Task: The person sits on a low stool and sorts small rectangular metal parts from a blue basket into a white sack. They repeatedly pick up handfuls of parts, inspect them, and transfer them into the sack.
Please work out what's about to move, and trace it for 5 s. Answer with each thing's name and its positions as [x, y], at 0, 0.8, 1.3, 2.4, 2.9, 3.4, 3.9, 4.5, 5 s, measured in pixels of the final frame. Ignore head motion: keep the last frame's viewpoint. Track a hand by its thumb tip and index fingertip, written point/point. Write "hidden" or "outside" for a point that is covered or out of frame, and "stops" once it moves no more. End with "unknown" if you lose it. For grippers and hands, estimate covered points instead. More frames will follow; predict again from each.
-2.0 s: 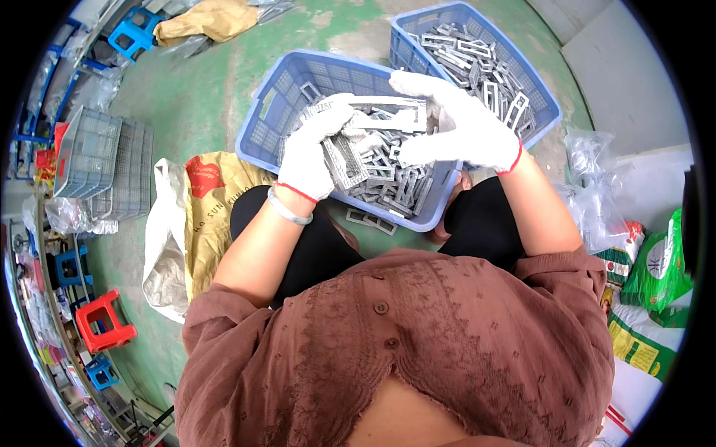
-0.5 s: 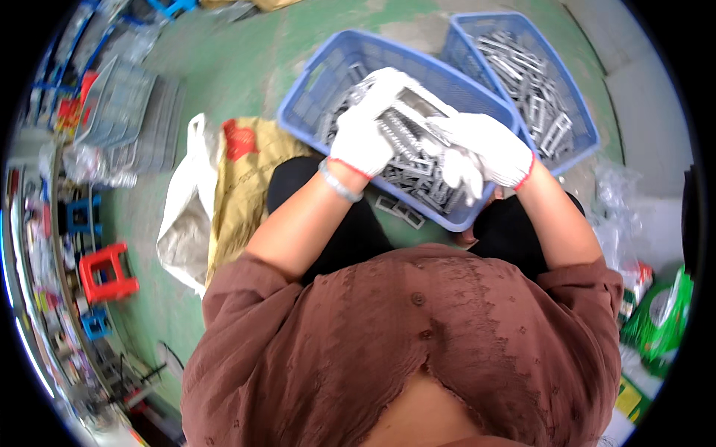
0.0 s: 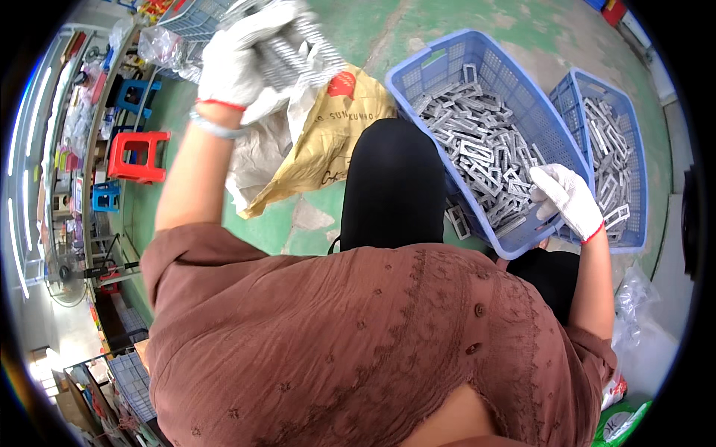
small bunch of rectangular metal parts: hidden hidden hidden hidden hidden hidden hidden [579, 107] [569, 124]
left hand: [281, 12]/outside [309, 43]/[307, 41] [416, 121]/[414, 114] [408, 116]/[404, 116] [408, 119]/[403, 118] [408, 115]/[403, 115] [414, 111]/[408, 107] [570, 122]/[581, 118] [560, 152]/[579, 106]
right hand: [535, 172]/[534, 180] [533, 181]/[531, 181] [551, 190]/[552, 186] [560, 200]/[562, 187] [559, 200]/[561, 189] [559, 200]/[562, 191] [565, 202]/[569, 188] [597, 149]/[580, 139] [578, 151]/[590, 134]

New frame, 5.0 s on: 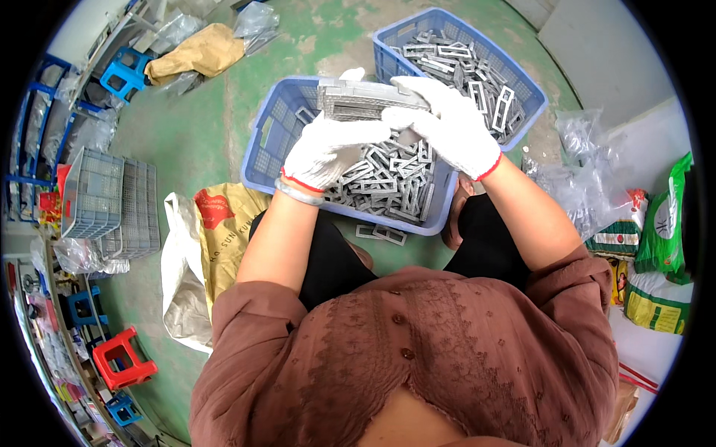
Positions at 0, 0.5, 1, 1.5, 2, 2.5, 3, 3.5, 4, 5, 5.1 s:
small bunch of rectangular metal parts: [370, 101] [378, 97] [377, 97] [379, 99] [386, 101] [387, 101] [357, 99] [355, 109] [383, 109] [377, 97] [377, 97]
rectangular metal frame part: hidden [381, 108] [387, 111] [388, 112] [394, 114] [410, 119] [578, 204] [531, 234] hidden hidden hidden
left hand: [377, 132]/[368, 76] [319, 76]/[383, 90] [328, 77]/[382, 84] [331, 76]/[385, 89] [340, 78]/[398, 95] [343, 79]/[383, 94] [329, 79]/[362, 94] [333, 86]/[366, 97] [334, 87]/[392, 98] [348, 96]/[355, 75] [347, 95]/[354, 75]
right hand: [393, 113]/[399, 84] [412, 115]/[401, 76] [423, 113]/[418, 70] [423, 115]/[418, 79] [426, 121]/[426, 87] [439, 126]/[436, 97] [584, 212]/[589, 211] [529, 242]/[536, 243] [537, 246]/[537, 242] [413, 107]/[405, 71] [412, 107]/[405, 71]

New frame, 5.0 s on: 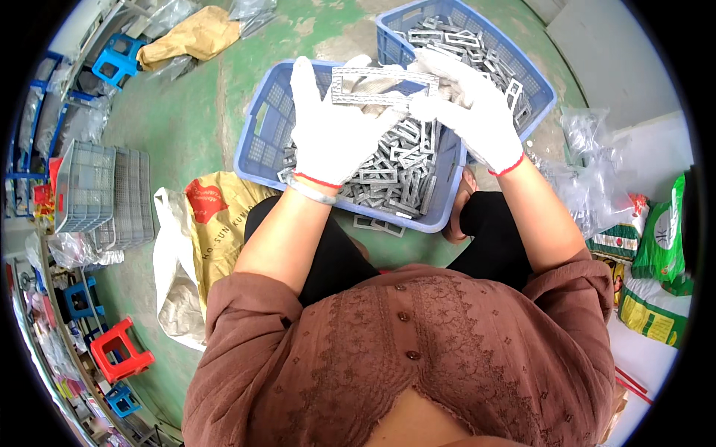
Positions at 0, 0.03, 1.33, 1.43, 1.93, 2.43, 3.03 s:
small bunch of rectangular metal parts: [385, 87] [385, 87] [302, 99] [303, 101] [311, 125] [335, 119] [337, 121]
rectangular metal frame part: hidden hidden hidden hidden [364, 121] [372, 88] [366, 83]
left hand: [354, 86]/[361, 61] [353, 85]/[360, 61] [281, 58]/[287, 69] [284, 60]/[288, 73] [307, 79]/[309, 83] [324, 70]/[344, 73] [320, 72]/[342, 70]
right hand: [425, 100]/[417, 60] [424, 100]/[417, 59] [396, 182]/[398, 176] [396, 185]/[398, 178] [384, 125]/[389, 129] [396, 111]/[391, 84] [407, 86]/[389, 80]

